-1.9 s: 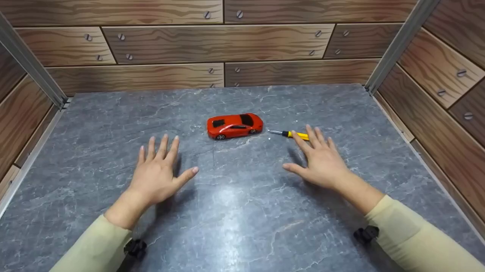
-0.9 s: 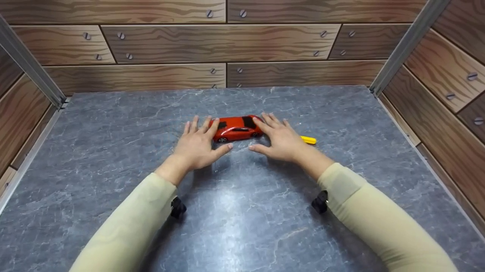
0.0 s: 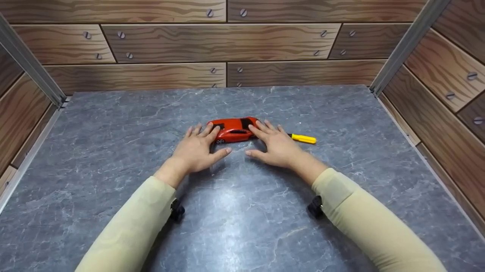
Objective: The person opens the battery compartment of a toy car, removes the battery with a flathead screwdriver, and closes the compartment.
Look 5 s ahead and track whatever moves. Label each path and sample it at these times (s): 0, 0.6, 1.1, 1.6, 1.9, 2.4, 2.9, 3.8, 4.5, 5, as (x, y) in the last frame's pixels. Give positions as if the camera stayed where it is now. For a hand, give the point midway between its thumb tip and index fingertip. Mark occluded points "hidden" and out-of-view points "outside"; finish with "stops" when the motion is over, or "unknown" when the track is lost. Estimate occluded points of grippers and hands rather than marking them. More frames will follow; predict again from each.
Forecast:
red toy car: (235, 130) (235, 143) (236, 151) (238, 159) (240, 162) (241, 170) (241, 176) stops
left hand: (233, 142) (231, 155) (232, 164) (234, 172) (235, 177) (235, 185) (235, 192) (222, 176) (224, 181) (224, 181)
right hand: (254, 142) (255, 157) (259, 166) (263, 176) (265, 181) unknown

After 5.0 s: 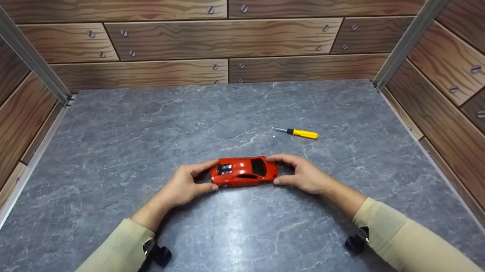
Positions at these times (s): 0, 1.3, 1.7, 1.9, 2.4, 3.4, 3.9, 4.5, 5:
red toy car: (244, 172) (245, 165) (247, 165) (247, 164) (247, 162) (246, 164) stops
left hand: (226, 176) (227, 164) (228, 163) (228, 160) (228, 154) (228, 157) (230, 160) stops
right hand: (275, 173) (280, 164) (281, 159) (281, 158) (282, 157) (280, 157) stops

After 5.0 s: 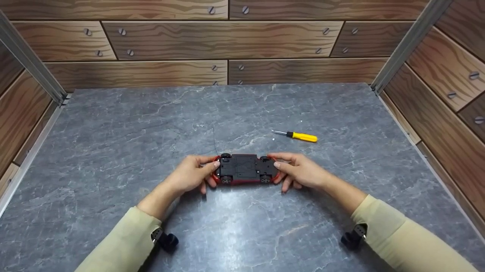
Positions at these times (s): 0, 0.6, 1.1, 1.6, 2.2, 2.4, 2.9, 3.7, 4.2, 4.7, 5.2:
left hand: (229, 164) (222, 164) (229, 180) (229, 185) (234, 201) (238, 205) (250, 213) (261, 218) (263, 217) (261, 216) (255, 203)
right hand: (277, 163) (285, 163) (277, 180) (277, 178) (273, 164) (271, 160) (262, 153) (255, 151) (253, 151) (254, 150) (257, 150)

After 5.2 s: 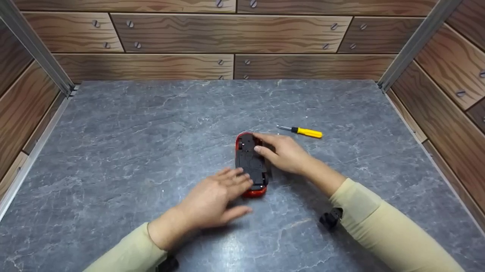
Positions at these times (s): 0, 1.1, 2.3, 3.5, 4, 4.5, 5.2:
left hand: (259, 196) (247, 161) stops
right hand: (261, 144) (264, 153) (262, 157) stops

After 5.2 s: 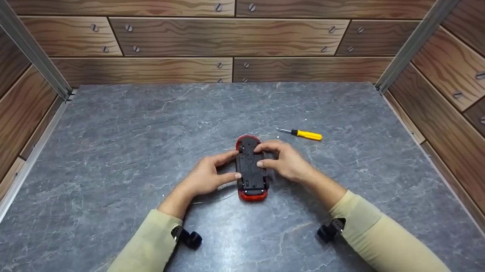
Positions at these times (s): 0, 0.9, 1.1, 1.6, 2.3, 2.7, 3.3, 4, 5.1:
black battery cover: (251, 164) (251, 163) (251, 162) (251, 162) (253, 147) (264, 142) (279, 142) (283, 150) (282, 151)
right hand: (263, 161) (263, 160) (264, 159) (264, 156) (267, 146) (280, 144) (295, 148) (298, 155) (296, 157)

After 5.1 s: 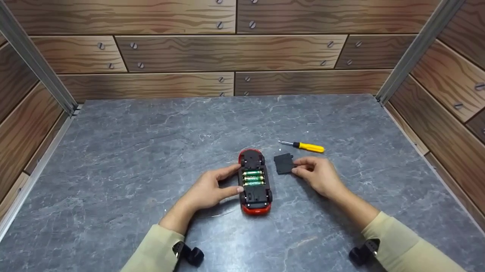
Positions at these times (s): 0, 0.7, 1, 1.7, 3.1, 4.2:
right hand: (299, 170) (299, 170) (300, 169) (316, 143) (308, 149) (309, 150)

